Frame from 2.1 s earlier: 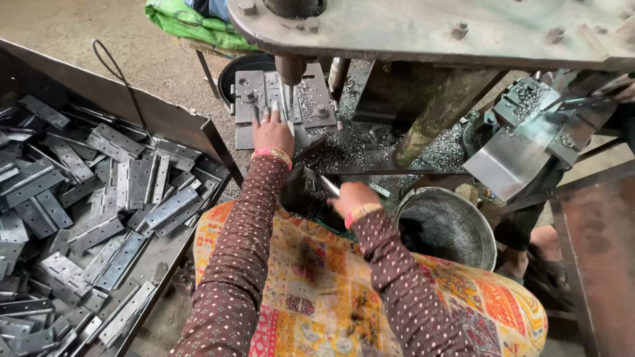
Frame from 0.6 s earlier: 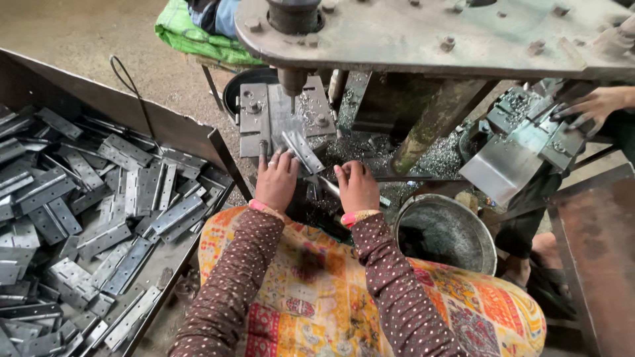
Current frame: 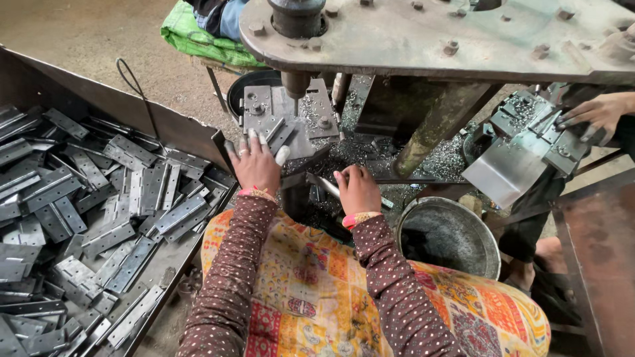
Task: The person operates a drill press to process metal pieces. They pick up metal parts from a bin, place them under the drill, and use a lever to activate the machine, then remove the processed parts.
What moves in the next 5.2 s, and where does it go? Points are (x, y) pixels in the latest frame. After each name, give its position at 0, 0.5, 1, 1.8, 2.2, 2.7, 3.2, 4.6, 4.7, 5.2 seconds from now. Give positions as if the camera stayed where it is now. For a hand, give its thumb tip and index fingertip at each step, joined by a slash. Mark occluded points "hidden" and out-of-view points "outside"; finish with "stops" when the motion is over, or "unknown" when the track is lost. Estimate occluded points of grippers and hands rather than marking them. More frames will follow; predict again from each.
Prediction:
steel drill press lever: (328, 185) (325, 186) (325, 201) (328, 195) (325, 199) (333, 209) (336, 196) (329, 196) (328, 203) (331, 191)
steel hinge: (279, 137) (288, 132) (287, 131) (282, 112) (283, 107) (278, 98) (281, 90) stops
steel hinge: (180, 215) (180, 215) (180, 215) (180, 215) (180, 215) (180, 215) (146, 180) (286, 131) (286, 124) (287, 120)
left hand: (281, 147)/(260, 131) (296, 151)/(287, 149) (285, 154)/(282, 151) (285, 140)/(284, 143) (284, 141)/(283, 141) (286, 137)/(284, 138) (186, 181)/(150, 170) (295, 146)/(285, 148) stops
right hand: (336, 173)/(348, 177) (327, 183)/(343, 186) (334, 224)/(346, 217) (329, 213)/(343, 210) (330, 218)/(344, 216) (335, 224)/(353, 227) (339, 213)/(359, 213) (332, 213)/(348, 210) (333, 221)/(348, 220) (333, 209)/(349, 207)

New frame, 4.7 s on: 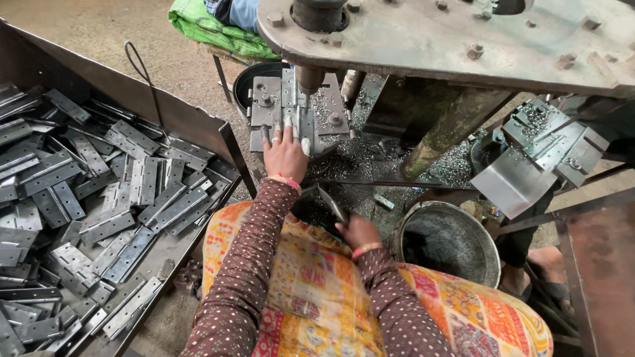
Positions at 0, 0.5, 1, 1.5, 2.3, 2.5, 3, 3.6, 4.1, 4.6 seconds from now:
steel drill press lever: (332, 205) (336, 194) (334, 202) (330, 204) (333, 193) (339, 194) (336, 192) (336, 196) (331, 204) (331, 210)
steel hinge: (299, 125) (299, 120) (298, 119) (297, 108) (304, 135) (320, 159) (286, 137) (302, 132) (300, 134) (298, 126)
left hand: (298, 148)/(293, 143) (302, 147)/(294, 147) (297, 145)/(294, 141) (295, 145)/(294, 146) (307, 167)/(303, 160) (310, 176)/(308, 162) (304, 142)/(302, 137) (307, 154)/(298, 152) (296, 157)/(293, 147) (297, 153)/(293, 146)
right hand: (337, 223)/(351, 223) (338, 212)/(353, 211) (337, 217)/(349, 219) (334, 221)/(348, 222) (339, 189)/(357, 195) (344, 188)/(359, 193) (343, 188)/(358, 192) (332, 202)/(351, 202) (338, 221)/(349, 219) (334, 226)/(348, 224)

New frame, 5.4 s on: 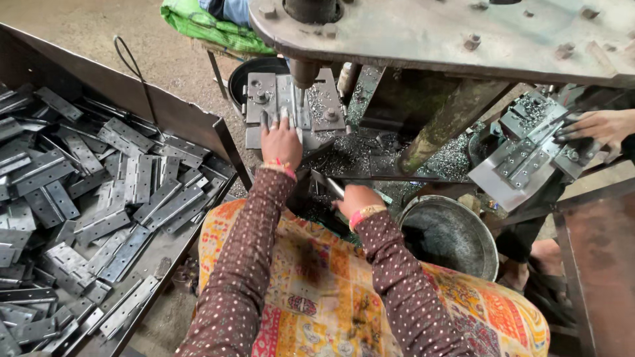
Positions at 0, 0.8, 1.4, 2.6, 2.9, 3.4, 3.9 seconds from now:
steel drill press lever: (333, 187) (336, 199) (346, 192) (332, 192) (334, 190) (337, 185) (335, 194)
steel hinge: (293, 102) (295, 87) (293, 86) (293, 86) (293, 86) (293, 86) hidden
steel hinge: (178, 210) (178, 210) (162, 207) (299, 139) (298, 123) (300, 115) (299, 110)
left hand: (292, 137)/(291, 137) (296, 124)/(295, 126) (191, 210)/(174, 186) (312, 157)/(295, 143) (303, 150)/(296, 154) (301, 147)/(295, 145) (301, 139)/(297, 144)
right hand: (336, 206)/(350, 205) (340, 217)/(356, 221) (348, 209)/(365, 210) (337, 211)/(352, 209) (338, 209)/(354, 209) (341, 203)/(357, 202) (338, 213)/(353, 212)

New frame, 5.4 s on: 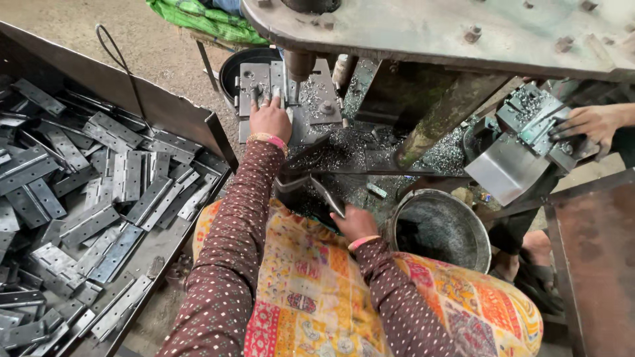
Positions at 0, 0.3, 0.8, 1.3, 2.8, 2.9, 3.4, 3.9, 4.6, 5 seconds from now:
steel drill press lever: (328, 197) (327, 191) (328, 183) (328, 182) (325, 198) (324, 195) (327, 198) (325, 201) (333, 199) (336, 188)
steel hinge: (284, 84) (284, 90) (308, 145) (274, 125) (291, 122) (290, 120) (285, 108) (286, 97) (287, 83) (286, 85)
steel hinge: (150, 201) (150, 201) (150, 201) (150, 201) (150, 201) (150, 201) (150, 201) (150, 201) (150, 201) (138, 206)
left hand: (284, 115)/(280, 120) (284, 122)/(278, 131) (304, 158)/(300, 153) (277, 134)/(265, 123) (286, 148)/(283, 146) (288, 145)/(283, 142) (286, 141)/(283, 137) (291, 130)/(288, 130) (292, 129)/(289, 126) (187, 186)/(161, 171)
right hand: (330, 214)/(345, 213) (328, 207)/(347, 210) (339, 168)/(350, 173) (336, 172)/(348, 177) (331, 218)/(339, 212) (329, 214)/(342, 214) (332, 217)/(342, 214) (329, 217)/(340, 214) (334, 216)/(352, 218) (341, 206)/(359, 205)

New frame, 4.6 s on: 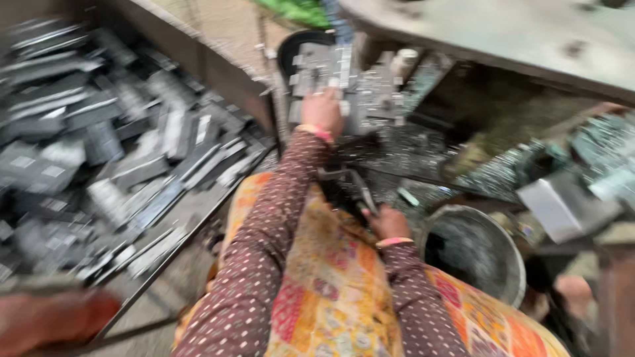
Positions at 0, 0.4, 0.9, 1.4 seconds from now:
steel hinge: (198, 167) (185, 165) (216, 153) (332, 104)
left hand: (340, 117)/(336, 113) (227, 154)/(206, 136) (216, 164)/(216, 154) (340, 129)/(322, 103)
right hand: (363, 211)/(379, 217) (373, 203)/(390, 206) (369, 203)/(385, 204) (365, 203)/(381, 203)

